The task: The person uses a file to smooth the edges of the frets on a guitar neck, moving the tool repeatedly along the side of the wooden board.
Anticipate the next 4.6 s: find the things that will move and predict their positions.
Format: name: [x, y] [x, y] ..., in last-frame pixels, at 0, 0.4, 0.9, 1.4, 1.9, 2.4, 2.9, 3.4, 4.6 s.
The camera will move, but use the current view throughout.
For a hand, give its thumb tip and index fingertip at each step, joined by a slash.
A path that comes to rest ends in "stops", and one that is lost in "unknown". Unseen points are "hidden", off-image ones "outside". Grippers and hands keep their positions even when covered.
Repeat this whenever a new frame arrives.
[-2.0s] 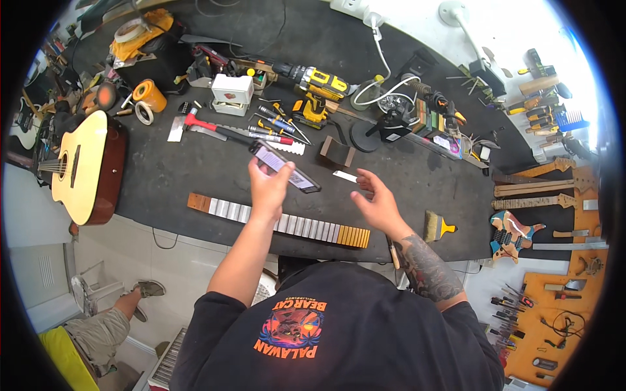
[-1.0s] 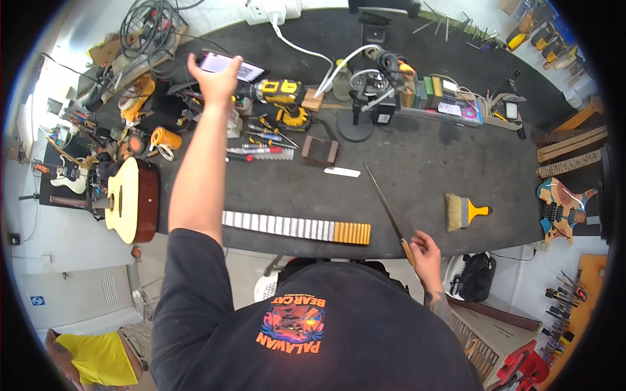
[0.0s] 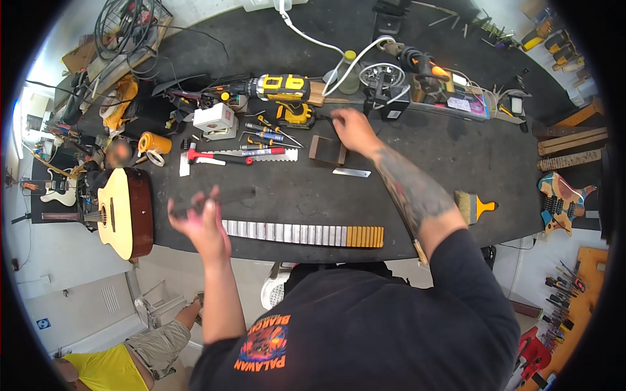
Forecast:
smartphone: [213, 199] [224, 264] [246, 252] [408, 132] [427, 112] [428, 120] [434, 128] stops
small light wooden block: [316, 93] [315, 88] [336, 129] [425, 141] [425, 148] stops
long metal file with wooden handle: [407, 223] [407, 223] [407, 223] [407, 223] [407, 223] [407, 223] [400, 215] [397, 200] [359, 320]
left hand: [209, 203]/[174, 199] [222, 265]/[190, 259] [249, 254]/[206, 239] [428, 145]/[394, 109] [439, 130]/[423, 94] [439, 141]/[420, 101] [275, 249]/[260, 222] [254, 239]/[243, 218] [252, 225]/[237, 209]
right hand: [338, 122]/[335, 115] [317, 101]/[315, 98] [348, 145]/[349, 138] [436, 160]/[440, 149] [465, 239]/[472, 230] [458, 240]/[464, 230] [413, 240]/[417, 228] [418, 230]/[427, 226] [376, 314]/[377, 304]

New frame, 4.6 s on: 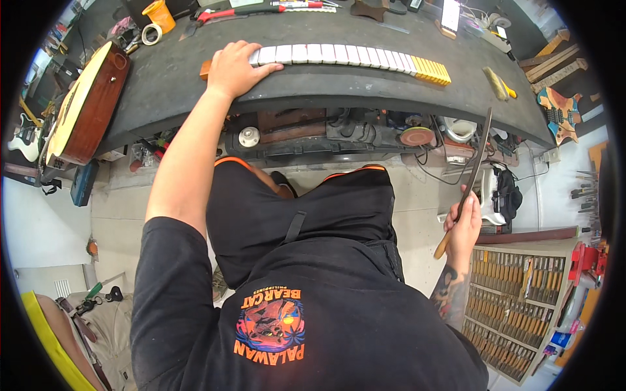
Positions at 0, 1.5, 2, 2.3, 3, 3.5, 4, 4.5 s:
long metal file with wooden handle: [472, 178] [431, 157] [396, 127] [392, 116] [386, 117] [375, 113] [375, 116] [374, 122]
taped guitar fretboard: [333, 54] [348, 54] [337, 59] [338, 60] [340, 49] [339, 53] stops
left hand: [278, 65]/[259, 47] [310, 78]/[310, 36] [308, 77]/[311, 48] [303, 72]/[305, 52] [313, 64]/[327, 39] [311, 75]/[341, 58] [308, 62]/[339, 59] [307, 65]/[339, 60]
right hand: [471, 196]/[464, 187] [429, 199]/[430, 178] [403, 164]/[406, 143] [399, 151]/[400, 133] [386, 159]/[392, 133] [380, 155]/[386, 137] [383, 155]/[382, 144] [385, 167]/[386, 146]

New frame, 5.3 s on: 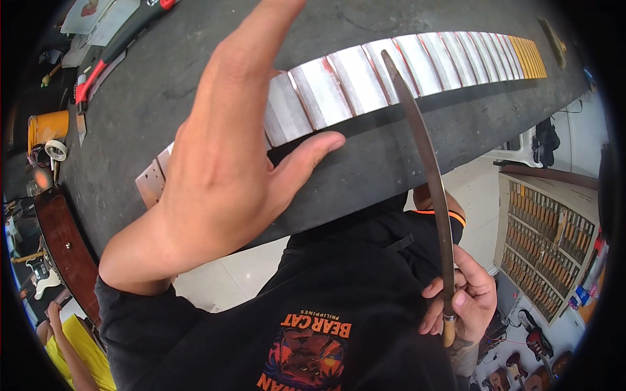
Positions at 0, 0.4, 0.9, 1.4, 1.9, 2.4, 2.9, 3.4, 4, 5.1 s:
long metal file with wooden handle: [431, 171] [428, 176] [423, 178] [416, 174] [416, 176] [425, 180] [420, 199] [417, 189] [407, 152] [399, 148]
taped guitar fretboard: [350, 82] [355, 81] [364, 81] [357, 79] [355, 81] [355, 84] [359, 84] [354, 87] [354, 84] [354, 78]
left hand: [330, 137]/outside [341, 139]/[384, 22] [333, 134]/[369, 35] [308, 130]/[310, 38] [306, 128]/[319, 50] [310, 139]/[352, 97] [313, 144]/[357, 96] [314, 147]/[355, 99] [315, 141]/[359, 95] [310, 131]/[350, 93]
right hand: [459, 292]/[448, 245] [460, 291]/[439, 251] [453, 296]/[438, 254] [445, 298]/[438, 251] [442, 297]/[442, 254] [439, 308]/[451, 270] [433, 322]/[448, 287] [434, 317]/[449, 283] [425, 295]/[437, 252] [416, 281]/[428, 242]

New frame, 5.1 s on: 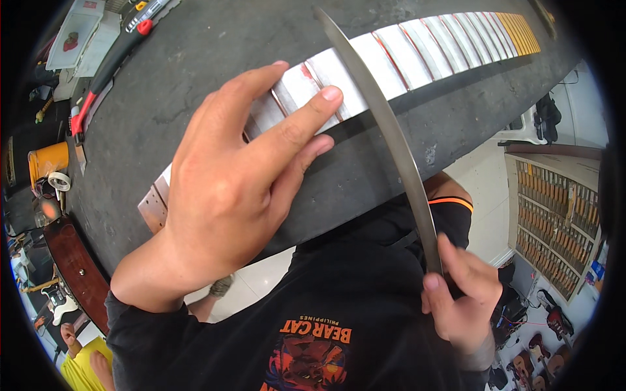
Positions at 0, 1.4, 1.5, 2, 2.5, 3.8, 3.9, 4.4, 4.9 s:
long metal file with wooden handle: [397, 145] [384, 111] [377, 94] [420, 179] [391, 120] [448, 155] [440, 172] [413, 179] [406, 155]
left hand: [301, 140]/[335, 97] [297, 137]/[330, 94] [299, 137]/[332, 94] [297, 136]/[332, 96] [298, 136]/[331, 96] [297, 137]/[328, 95] [295, 132]/[336, 93] [285, 123]/[377, 112] [268, 125]/[348, 107]
right hand: [427, 280]/[434, 240] [429, 222]/[425, 162] [422, 202]/[416, 138] [436, 307]/[445, 278] [432, 230]/[430, 174] [451, 290]/[463, 250] [447, 297]/[460, 262] [434, 300]/[440, 273] [442, 284]/[443, 250]

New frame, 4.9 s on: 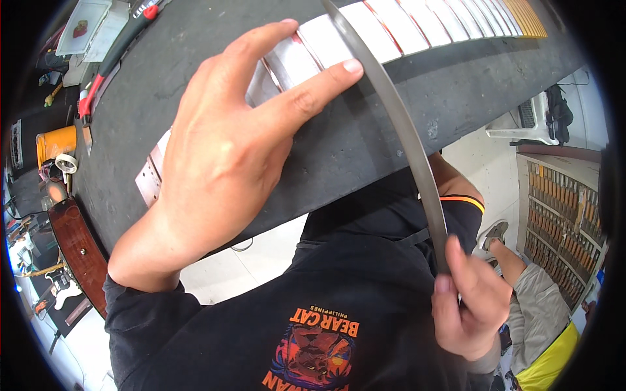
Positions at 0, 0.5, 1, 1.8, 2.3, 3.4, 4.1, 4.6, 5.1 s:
long metal file with wooden handle: [407, 132] [414, 156] [398, 84] [424, 164] [422, 166] [400, 110] [412, 127] [420, 153] [391, 94]
left hand: [261, 96]/[340, 75] [260, 95]/[336, 73] [261, 95]/[334, 72] [273, 98]/[365, 77] [277, 101]/[371, 77] [286, 99]/[371, 78] [286, 94]/[378, 82] [280, 95]/[366, 77] [277, 94]/[363, 73]
right hand: [445, 275]/[446, 234] [440, 295]/[443, 261] [448, 209]/[443, 142] [454, 306]/[456, 283] [453, 304]/[453, 279] [439, 256]/[437, 213] [444, 273]/[444, 237] [443, 289]/[446, 262] [438, 230]/[431, 181]

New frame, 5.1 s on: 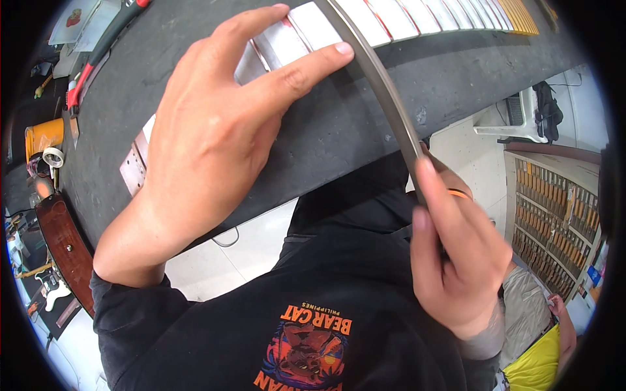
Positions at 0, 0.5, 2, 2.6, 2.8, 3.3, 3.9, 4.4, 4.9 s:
long metal file with wooden handle: [379, 80] [366, 57] [374, 68] [400, 119] [366, 55] [410, 141] [413, 144] [383, 83] [361, 31]
left hand: [264, 77]/[351, 56] [276, 70]/[365, 50] [288, 79]/[377, 63] [263, 84]/[350, 58] [267, 82]/[353, 57] [265, 79]/[347, 55] [272, 87]/[364, 59] [265, 84]/[349, 59] [277, 83]/[365, 54]
right hand: [427, 219]/[421, 166] [429, 198]/[416, 138] [433, 221]/[420, 164] [438, 271]/[438, 233] [433, 196]/[417, 138] [437, 283]/[438, 252] [439, 285]/[440, 255] [431, 222]/[423, 172] [425, 142]/[400, 76]

